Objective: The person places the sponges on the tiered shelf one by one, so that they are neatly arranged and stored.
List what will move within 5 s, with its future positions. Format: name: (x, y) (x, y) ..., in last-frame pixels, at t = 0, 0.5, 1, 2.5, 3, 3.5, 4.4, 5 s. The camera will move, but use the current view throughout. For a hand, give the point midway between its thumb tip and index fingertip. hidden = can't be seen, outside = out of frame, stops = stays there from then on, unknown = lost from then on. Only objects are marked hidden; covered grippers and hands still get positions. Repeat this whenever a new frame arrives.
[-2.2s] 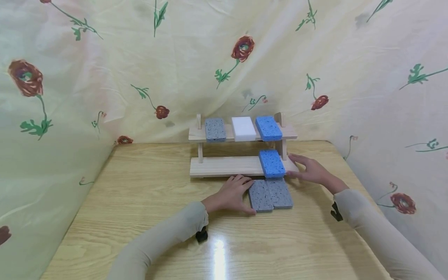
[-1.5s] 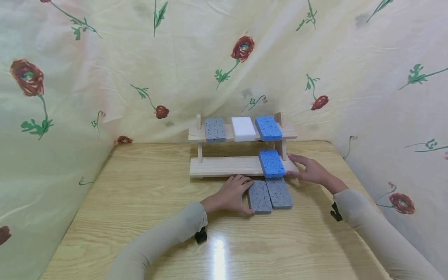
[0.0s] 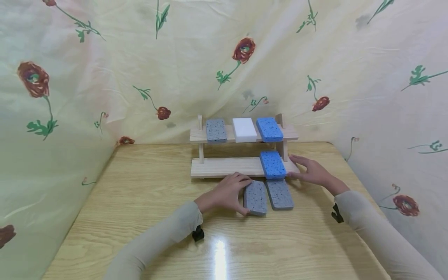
gray speckled sponge: (255, 198) (255, 193) (253, 184) (251, 169) (250, 166) stops
left hand: (259, 195) (258, 191) (256, 183) (252, 168) (252, 166) stops

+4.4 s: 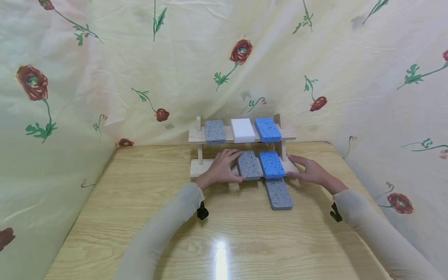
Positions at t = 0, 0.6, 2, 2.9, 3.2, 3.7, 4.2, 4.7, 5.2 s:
left hand: (251, 165) (250, 164) (250, 165) (250, 166) (252, 167) (259, 172) (270, 182) (275, 192) (278, 197)

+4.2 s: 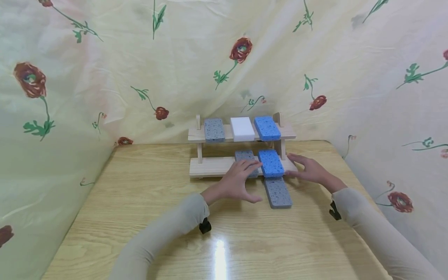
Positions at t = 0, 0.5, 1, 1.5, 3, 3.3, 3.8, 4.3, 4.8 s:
left hand: (269, 181) (275, 191) (277, 196) (278, 200) (281, 199) (283, 200) (284, 202) (284, 199) (285, 197)

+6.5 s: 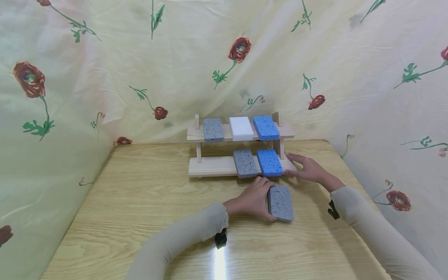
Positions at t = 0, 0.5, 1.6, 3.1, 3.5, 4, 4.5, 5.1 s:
gray speckled sponge: (281, 204) (279, 200) (268, 185) (241, 169) (235, 168) (229, 166) (223, 165) (218, 164)
left hand: (283, 202) (282, 199) (269, 184) (244, 170) (237, 168) (231, 166) (225, 165) (219, 164)

